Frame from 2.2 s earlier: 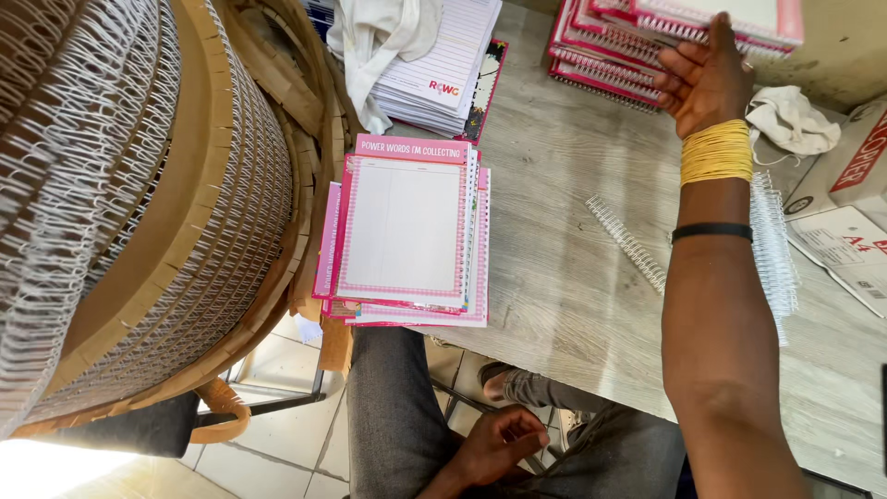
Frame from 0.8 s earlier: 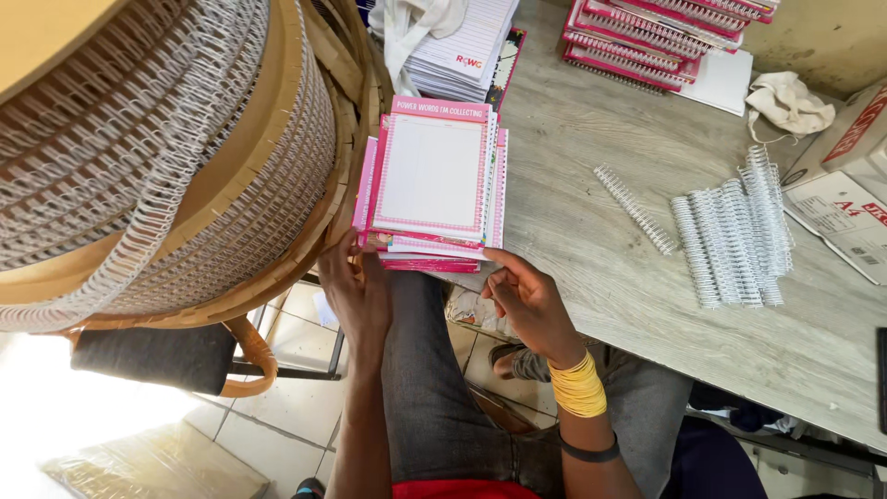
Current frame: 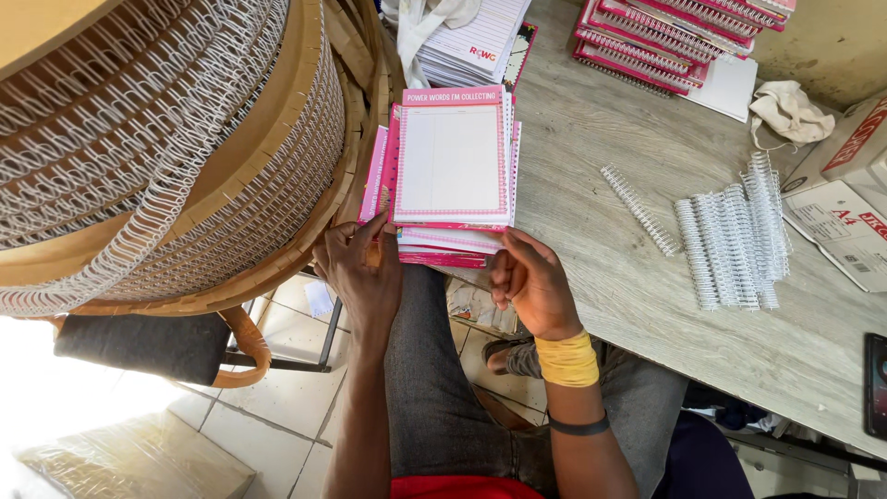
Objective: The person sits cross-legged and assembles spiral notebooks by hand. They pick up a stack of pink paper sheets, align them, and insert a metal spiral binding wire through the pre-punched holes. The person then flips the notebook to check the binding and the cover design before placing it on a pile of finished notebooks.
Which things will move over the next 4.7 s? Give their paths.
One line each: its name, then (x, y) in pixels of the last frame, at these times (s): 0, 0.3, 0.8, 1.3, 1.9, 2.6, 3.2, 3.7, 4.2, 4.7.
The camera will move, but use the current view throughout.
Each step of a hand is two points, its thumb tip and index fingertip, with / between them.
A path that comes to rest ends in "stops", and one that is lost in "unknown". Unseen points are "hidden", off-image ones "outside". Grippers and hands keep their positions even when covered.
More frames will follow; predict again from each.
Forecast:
stack of pink-bordered punched sheets: (452, 157) (457, 153) (462, 148) (462, 148) (465, 146) (468, 144) (595, 256) (561, 327) (599, 356) (661, 308)
pair of colourful pink notebook covers: (392, 164) (393, 160) hidden hidden (465, 212) (462, 149) stops
left hand: (387, 235)/(386, 221) (396, 241)/(397, 231) (428, 249)/(421, 235) (426, 248)/(409, 231) (426, 249)/(427, 228) (428, 250)/(440, 229) (455, 284)/(457, 293) (512, 353)/(519, 355) (545, 324)/(545, 322) (593, 302)/(590, 289)
right hand: (511, 245)/(491, 242) (500, 227)/(481, 236) (521, 244)/(509, 247) (525, 240)/(524, 231) (531, 217)/(523, 198) (514, 190)/(520, 200) (624, 314)/(624, 315) (526, 400)/(516, 388) (626, 370)/(610, 347) (666, 344)/(670, 332)

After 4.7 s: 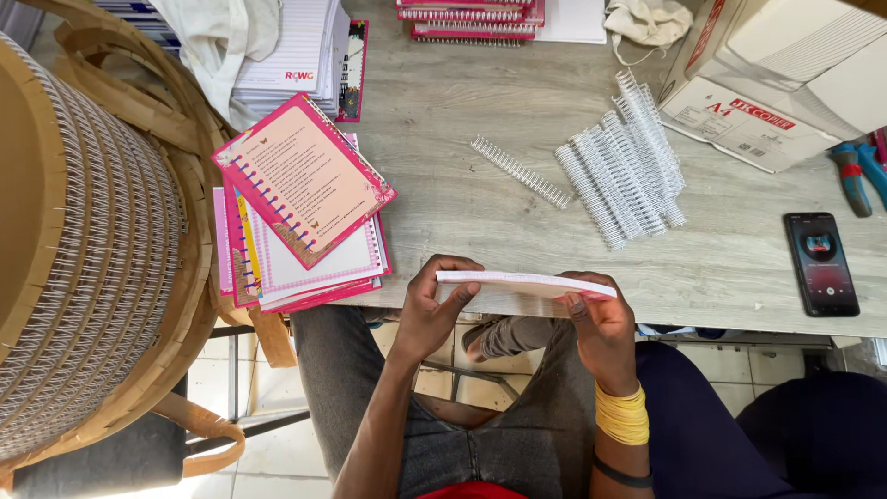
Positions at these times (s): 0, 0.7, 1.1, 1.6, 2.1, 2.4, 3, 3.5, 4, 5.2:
stack of pink-bordered punched sheets: (525, 281) (513, 278) (496, 278) (488, 282) stops
white spiral binding wire: (521, 171) (521, 171) (521, 171) (512, 170) (524, 336) (509, 338) (506, 335) (509, 331) (507, 333) (502, 336)
left hand: (478, 290)/(474, 277) (454, 280)/(465, 283) (455, 324)/(463, 334) (458, 326)/(465, 337) (457, 329)/(465, 334) (458, 331)/(465, 332) (463, 336)/(466, 334) (461, 337)/(463, 339) (469, 345)/(465, 345) (457, 335)/(456, 350)
right hand: (573, 302)/(576, 288) (572, 293)/(566, 274) (554, 276)/(550, 278) (534, 202)/(540, 200) (495, 368)/(501, 376) (476, 361)/(479, 372) (472, 356)/(477, 369) (480, 344)/(480, 352) (476, 338)/(480, 368) (552, 325)/(548, 338)

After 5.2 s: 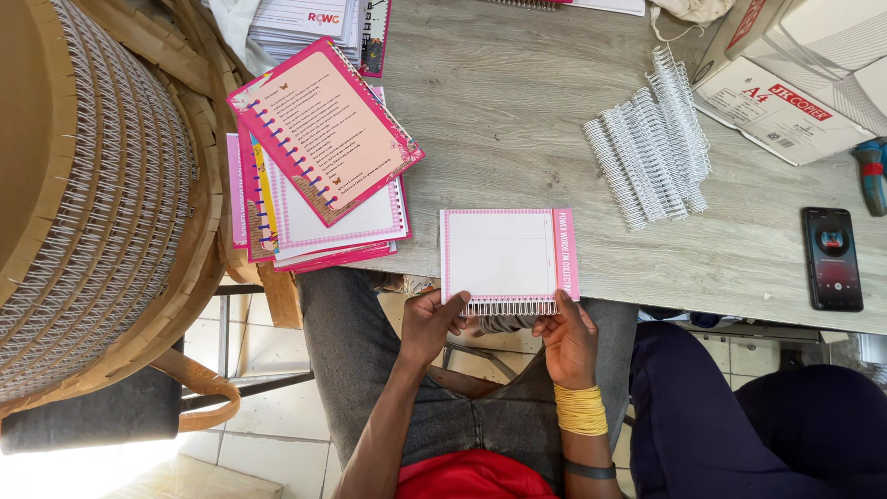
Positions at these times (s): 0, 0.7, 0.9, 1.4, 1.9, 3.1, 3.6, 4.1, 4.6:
stack of pink-bordered punched sheets: (509, 256) (508, 259) (507, 260) (508, 256) (508, 255) (530, 264) (496, 270) stops
white spiral binding wire: (514, 308) (510, 309) (510, 309) (502, 307) (505, 302) (542, 326) (525, 322) stops
left hand: (468, 305)/(466, 319) (466, 303)/(463, 317) (467, 303)/(464, 316) (475, 322)/(468, 317) (471, 311)/(465, 312) (495, 335)/(495, 314) (467, 303)/(472, 322) (477, 313)/(472, 317) (478, 314)/(474, 322)
right hand: (563, 301)/(558, 314) (570, 303)/(558, 316) (568, 299)/(556, 332) (560, 305)/(551, 324) (535, 307)/(521, 326) (554, 303)/(545, 305) (501, 353)/(503, 349) (499, 349)/(501, 360) (526, 333)/(522, 359)

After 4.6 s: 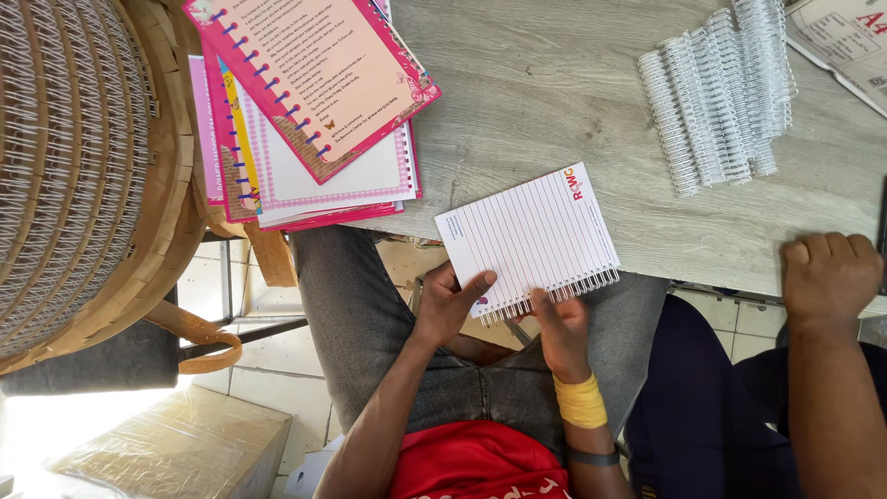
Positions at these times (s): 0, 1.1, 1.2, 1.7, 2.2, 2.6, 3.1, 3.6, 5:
stack of pink-bordered punched sheets: (527, 240) (577, 223) (582, 224) (595, 228) (549, 193) stops
white spiral binding wire: (550, 297) (533, 258) (535, 260) (534, 263) hidden hidden hidden hidden hidden
pair of colourful pink notebook covers: (315, 69) (308, 47) (315, 48) (216, 29) (564, 238) (572, 255) (575, 266) (563, 267) (571, 270)
left hand: (496, 283)/(489, 291) (447, 126)/(408, 66) (413, 119)/(389, 71) (140, 157)/(132, 140) (499, 267)/(473, 267) (472, 285)/(492, 271) (462, 265)/(490, 264) (454, 261)/(466, 253) (500, 286)/(524, 258)
right hand: (545, 301)/(538, 328) (517, 267)/(514, 232) (516, 269)/(514, 233) (516, 271)/(514, 242) (587, 276)/(594, 253) (597, 280)/(601, 253) (626, 287)/(627, 263) (614, 291)/(617, 269) (597, 287)/(597, 254)

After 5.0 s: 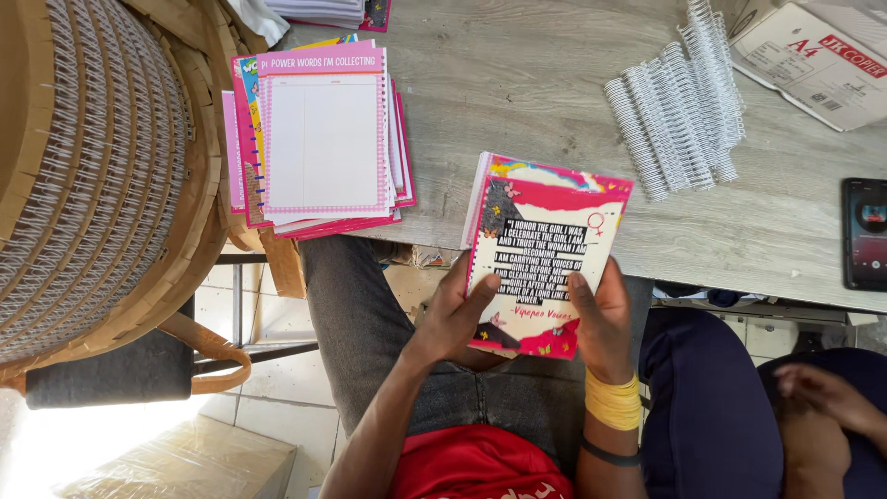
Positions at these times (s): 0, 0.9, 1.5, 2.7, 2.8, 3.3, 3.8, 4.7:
stack of pink-bordered punched sheets: (475, 201) (537, 216) (544, 267) (480, 217) (479, 218) (477, 220) (499, 217) (533, 248)
white spiral binding wire: hidden (532, 268) (567, 321) (532, 233) (531, 234) (534, 232) (570, 252) (539, 303)
pair of colourful pink notebook covers: (545, 258) (649, 224) (726, 276) (605, 244) (597, 244) (588, 248) (561, 277) (525, 194)
left hand: (485, 276)/(508, 255) (468, 269)/(473, 294) (518, 334)/(524, 330) (514, 294)/(509, 304) (513, 295)/(509, 306) (514, 302)/(510, 295) (524, 325)/(528, 306) (500, 308)/(494, 291)
right hand: (577, 282)/(577, 254) (632, 255)/(637, 234) (688, 305)/(703, 276) (626, 284)/(621, 275) (623, 279)/(616, 273) (615, 281)/(606, 289) (582, 294)/(592, 265) (515, 309)/(501, 319)

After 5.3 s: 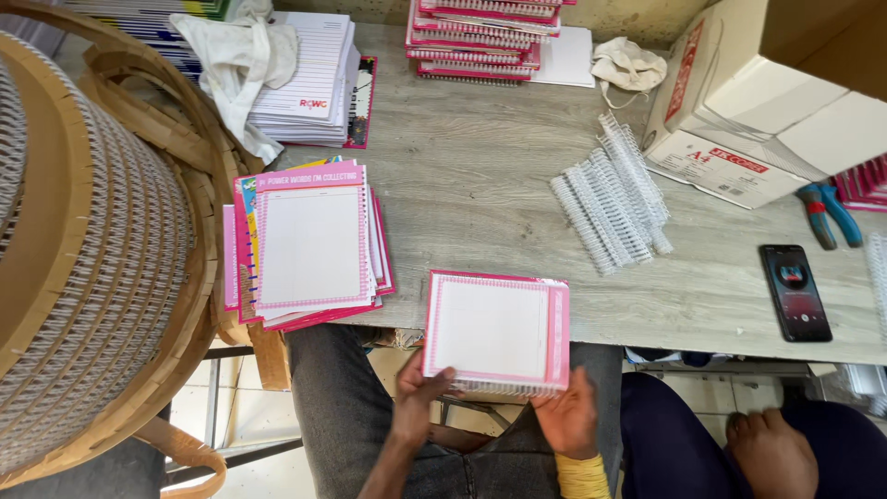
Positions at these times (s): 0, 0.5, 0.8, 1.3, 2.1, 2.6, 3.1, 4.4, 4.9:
stack of pink-bordered punched sheets: (498, 330) (492, 409) (522, 312) outside hidden hidden hidden hidden hidden
white spiral binding wire: (496, 388) (432, 414) (458, 310) outside hidden hidden hidden hidden hidden
pair of colourful pink notebook covers: (485, 274) (545, 392) (584, 307) hidden hidden hidden hidden hidden hidden
bundle of pink sheets with colourful covers: (312, 238) (312, 238) (312, 238) (312, 238) (312, 238) (312, 238) (312, 238) (462, 291) (384, 293)
left hand: (457, 380)/(450, 353) (434, 356)/(452, 362) (421, 344)/(442, 344) (455, 353)/(459, 354) (374, 350)/(373, 359) (348, 295)/(326, 270) (341, 306)/(325, 267) (412, 390)/(390, 371) (360, 369)/(348, 351)
right hand: (585, 374)/(545, 358) (523, 400)/(536, 418) (579, 321)/(574, 314) (467, 49)/(466, 46) (473, 295)/(466, 289) (473, 292)/(466, 288) (472, 291)/(466, 288) (497, 362)/(490, 344) (442, 364)/(430, 334)

